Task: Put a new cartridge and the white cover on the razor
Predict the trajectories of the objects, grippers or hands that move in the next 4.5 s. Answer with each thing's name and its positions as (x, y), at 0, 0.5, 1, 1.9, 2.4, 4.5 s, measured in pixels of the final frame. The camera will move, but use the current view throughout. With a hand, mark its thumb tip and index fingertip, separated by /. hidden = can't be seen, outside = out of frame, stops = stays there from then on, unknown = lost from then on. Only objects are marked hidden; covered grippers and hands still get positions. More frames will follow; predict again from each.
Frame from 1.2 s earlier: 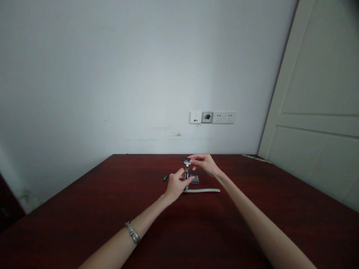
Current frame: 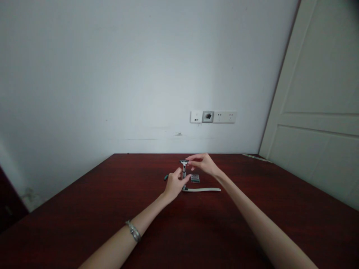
black and silver razor handle: (184, 173) (185, 174) (185, 174) (179, 169) (177, 167) hidden
black razor cartridge with green strip: (185, 161) (185, 162) (185, 162) (177, 156) (173, 153) hidden
left hand: (190, 176)/(186, 177) (190, 177)/(189, 176) (190, 176)/(188, 178) (185, 167)/(181, 166) (179, 163)/(179, 159) (164, 176)/(165, 170)
right hand: (189, 163)/(186, 161) (188, 163)/(186, 161) (188, 164)/(186, 163) (192, 157)/(190, 157) (180, 172)/(182, 175) unknown

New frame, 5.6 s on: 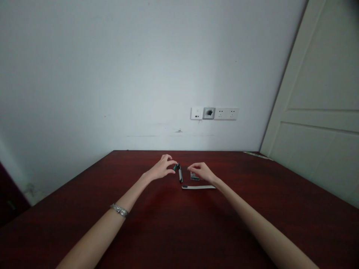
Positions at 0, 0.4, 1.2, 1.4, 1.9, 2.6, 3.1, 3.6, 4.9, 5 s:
black razor cartridge with green strip: (176, 167) (182, 171) (186, 165) (186, 165) (184, 170) (187, 170) (195, 173) (194, 173) hidden hidden
left hand: (175, 173)/(178, 166) (183, 177)/(187, 169) (182, 166)/(184, 170) (182, 166)/(184, 171) (181, 171)/(180, 175) (181, 170)/(180, 175) (179, 170)/(178, 175) (179, 170)/(179, 175) (171, 171)/(171, 173) (171, 172)/(171, 173)
right hand: (188, 169)/(188, 172) (184, 170)/(185, 175) (188, 166)/(186, 167) (187, 166)/(185, 167) (189, 169)/(188, 166) (191, 172)/(190, 171) (199, 175)/(199, 175) (198, 175)/(198, 175) (179, 174)/(181, 170) (179, 174)/(181, 171)

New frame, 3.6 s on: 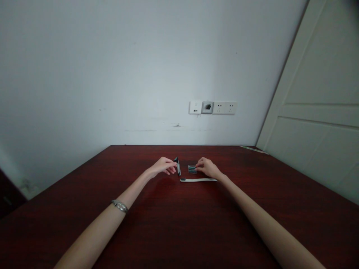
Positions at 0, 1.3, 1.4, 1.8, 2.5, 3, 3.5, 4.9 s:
black and silver razor handle: (178, 168) (178, 162) (178, 162) (177, 162) (227, 163) (239, 167) (245, 169) (245, 169)
black razor cartridge with green strip: (176, 160) (177, 159) (177, 159) (175, 159) (217, 155) (225, 161) stops
white toothbrush with dark bristles: (199, 179) (199, 179) (199, 179) (199, 179) (199, 179) (199, 179) (199, 179) (241, 161)
left hand: (177, 164)/(177, 168) (169, 165)/(169, 167) (169, 165)/(169, 167) (168, 166)/(171, 167) (186, 181)/(184, 173) (189, 164)/(189, 167) (191, 166)/(191, 162) (193, 175)/(191, 164)
right hand: (196, 169)/(196, 168) (177, 167)/(179, 164) (177, 167)/(178, 164) (177, 167)/(177, 164) (223, 165)/(224, 165) (232, 170)/(233, 169) (226, 167)/(225, 167) (243, 167)/(242, 169)

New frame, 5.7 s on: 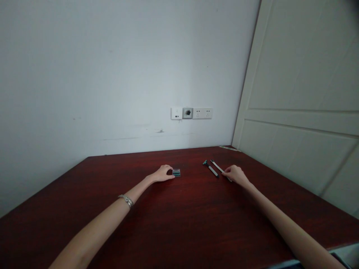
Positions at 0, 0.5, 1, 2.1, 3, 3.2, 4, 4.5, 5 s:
clear plastic cartridge case: (176, 173) (177, 173) (194, 179) (225, 165) (226, 168) stops
left hand: (174, 177)/(174, 171) (177, 178)/(175, 171) (193, 189)/(191, 177) (168, 169)/(167, 166) (157, 164)/(158, 166) (153, 165)/(154, 166) (148, 171)/(151, 169) stops
right hand: (223, 173)/(224, 175) (219, 167)/(218, 166) (199, 191)/(191, 172) (232, 170)/(224, 165) unknown

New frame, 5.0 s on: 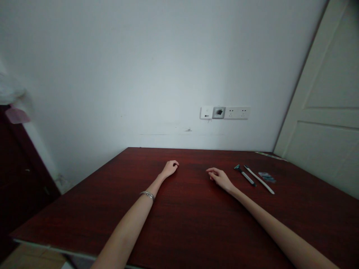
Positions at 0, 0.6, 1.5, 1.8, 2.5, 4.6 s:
black and silver razor handle: (247, 177) (247, 177) (247, 175) (246, 175) (229, 160) hidden
black razor cartridge with green strip: (237, 167) (237, 167) (237, 166) (237, 166) (222, 149) hidden
right hand: (210, 174)/(207, 172) (209, 175)/(206, 174) (244, 172)/(245, 172) (246, 175)/(247, 175) (228, 162)/(229, 162) (256, 176)/(258, 177)

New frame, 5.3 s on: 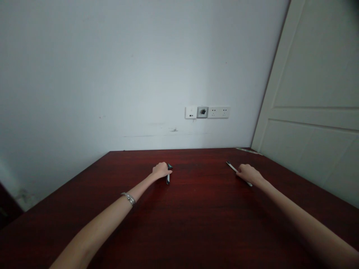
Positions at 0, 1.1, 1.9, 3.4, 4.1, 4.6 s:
white toothbrush with dark bristles: (239, 173) (187, 177) stops
clear plastic cartridge case: (245, 171) (245, 171) (245, 171) (243, 167) (196, 170) (194, 171)
left hand: (171, 172)/(167, 174) (161, 163)/(161, 170) (161, 166)/(161, 172) stops
right hand: (238, 173)/(239, 174) (187, 177)/(188, 179) (188, 171)/(189, 168) (240, 170)/(240, 162) (193, 174)/(194, 164) (191, 176)/(192, 166)

